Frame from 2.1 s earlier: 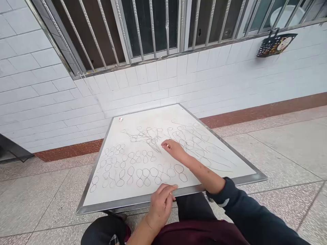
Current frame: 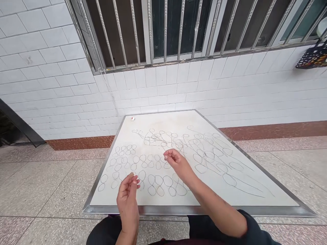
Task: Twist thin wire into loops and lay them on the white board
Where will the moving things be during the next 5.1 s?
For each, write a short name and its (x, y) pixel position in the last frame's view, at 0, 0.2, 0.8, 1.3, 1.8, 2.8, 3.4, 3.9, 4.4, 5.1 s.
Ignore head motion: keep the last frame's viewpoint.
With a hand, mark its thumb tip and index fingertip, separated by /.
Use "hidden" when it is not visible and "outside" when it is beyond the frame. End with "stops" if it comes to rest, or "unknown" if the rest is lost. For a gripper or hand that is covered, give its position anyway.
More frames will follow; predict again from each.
thin wire piece: (163, 155) (158, 175) (153, 211) (155, 223) (154, 218) (164, 218) (171, 230) (166, 227) (163, 226) (161, 223)
left hand: (133, 180)/(131, 174) (142, 169)/(137, 164) (145, 188)/(136, 180) (147, 200)/(135, 187) (144, 197)/(132, 183) (158, 208)/(137, 183) (167, 223)/(142, 187) (170, 229)/(147, 188) (168, 227)/(149, 190) (162, 223)/(146, 193)
right hand: (166, 156)/(164, 155) (164, 176)/(163, 176) (161, 215)/(159, 214) (161, 226)/(158, 224) (163, 224)/(157, 221) (176, 211)/(171, 199) (176, 221)/(165, 208) (174, 223)/(163, 227) (173, 222)/(161, 225) (167, 223)/(164, 214)

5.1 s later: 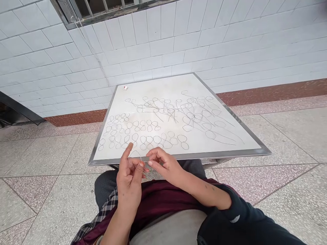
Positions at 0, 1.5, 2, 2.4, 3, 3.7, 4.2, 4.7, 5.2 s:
thin wire piece: (143, 163) (152, 163) (149, 162) (150, 164) (150, 165) (155, 173) (152, 170) (152, 170) (150, 166)
left hand: (143, 161)/(131, 145) (153, 167)/(138, 148) (146, 163)/(135, 150) (147, 166)/(139, 151) (150, 167)/(142, 152) (155, 169)/(147, 153) (149, 165)/(140, 151) (151, 166)/(142, 151) (152, 167)/(142, 149)
right hand: (148, 163)/(147, 158) (151, 156)/(150, 154) (152, 158)/(149, 153) (152, 159)/(148, 161) (154, 160)/(145, 161) (155, 165)/(153, 172) (154, 168)/(152, 161) (154, 167)/(151, 166) (151, 167)/(145, 161)

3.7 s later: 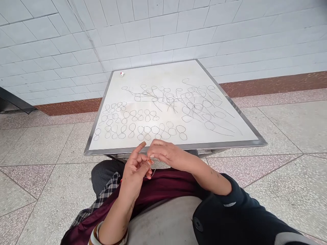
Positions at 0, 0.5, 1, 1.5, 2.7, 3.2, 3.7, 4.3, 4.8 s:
thin wire piece: (152, 163) (149, 161) (149, 161) (147, 157) (142, 151) (138, 156) (139, 157) (142, 157) (142, 153)
left hand: (152, 159)/(145, 144) (147, 156)/(137, 141) (148, 157)/(139, 142) (150, 158)/(139, 140) (142, 153)/(132, 141) (135, 152)/(122, 142) (137, 153)/(124, 141) (139, 154)/(125, 141) (143, 156)/(131, 142)
right hand: (152, 156)/(151, 162) (151, 159)/(150, 152) (151, 157)/(148, 157) (149, 158)/(142, 152) (151, 147)/(150, 143) (140, 162)/(138, 162) (140, 157)/(140, 160) (140, 157)/(145, 155) (145, 150)/(145, 151)

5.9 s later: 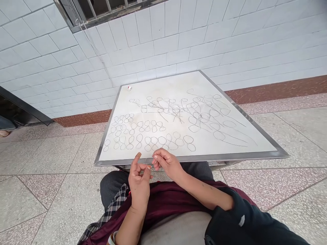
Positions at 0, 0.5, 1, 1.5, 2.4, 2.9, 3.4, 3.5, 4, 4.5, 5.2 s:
thin wire piece: (151, 163) (152, 162) (152, 161) (146, 163) (150, 163) (150, 164) (149, 164) (149, 163) (148, 164) (145, 172) (143, 170)
left hand: (150, 165)/(140, 154) (152, 165)/(146, 154) (153, 166)/(149, 156) (140, 162)/(136, 156) (149, 166)/(145, 159) (149, 167)/(145, 159) (145, 164)/(139, 155) (146, 165)/(139, 155) (145, 166)/(137, 155) (142, 167)/(135, 157) (144, 169)/(139, 156)
right hand: (154, 155)/(154, 159) (154, 157)/(154, 156) (154, 158)/(153, 157) (151, 167)/(151, 169) (153, 164)/(152, 166) (152, 163)/(151, 166) (152, 164)/(150, 165) (152, 164)/(149, 166) (152, 163)/(149, 165) (147, 176)/(145, 165) (151, 168)/(147, 167)

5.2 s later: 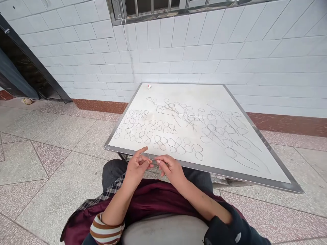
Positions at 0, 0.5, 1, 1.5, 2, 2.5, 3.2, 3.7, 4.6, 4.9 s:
thin wire piece: (153, 161) (154, 161) (153, 161) (164, 142) (173, 124) (156, 115) (152, 117) (152, 114) stops
left hand: (152, 161)/(148, 148) (149, 156)/(148, 147) (149, 154)/(148, 146) (122, 150)/(123, 146) (111, 163)/(110, 157) (110, 161)/(110, 156) (112, 158)/(111, 155) (113, 156)/(111, 154) (117, 153)/(106, 149) (119, 153)/(107, 149)
right hand: (158, 162)/(154, 160) (157, 161)/(155, 161) (157, 162)/(155, 162) (167, 141)/(165, 142) (175, 122)/(175, 123) (157, 111)/(157, 112) (151, 112)/(151, 113) (157, 145)/(155, 147) (167, 143)/(162, 146) (168, 114)/(167, 116)

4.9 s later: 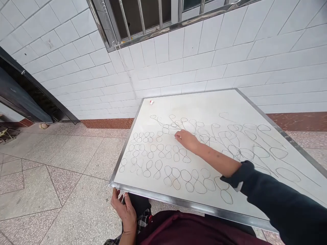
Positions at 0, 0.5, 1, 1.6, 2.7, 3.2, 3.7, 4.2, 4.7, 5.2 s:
thin wire piece: hidden hidden (196, 120) (186, 166) (190, 215) (183, 221) (178, 217) (178, 218) (177, 219) (176, 230)
left hand: (126, 192)/(113, 187) (124, 187)/(112, 185) (120, 192)/(109, 187) (175, 168)/(170, 153) (188, 227)/(179, 195) (175, 226)/(171, 200) (171, 220)/(166, 195) (174, 224)/(165, 197) (172, 221)/(162, 195) (168, 223)/(160, 196)

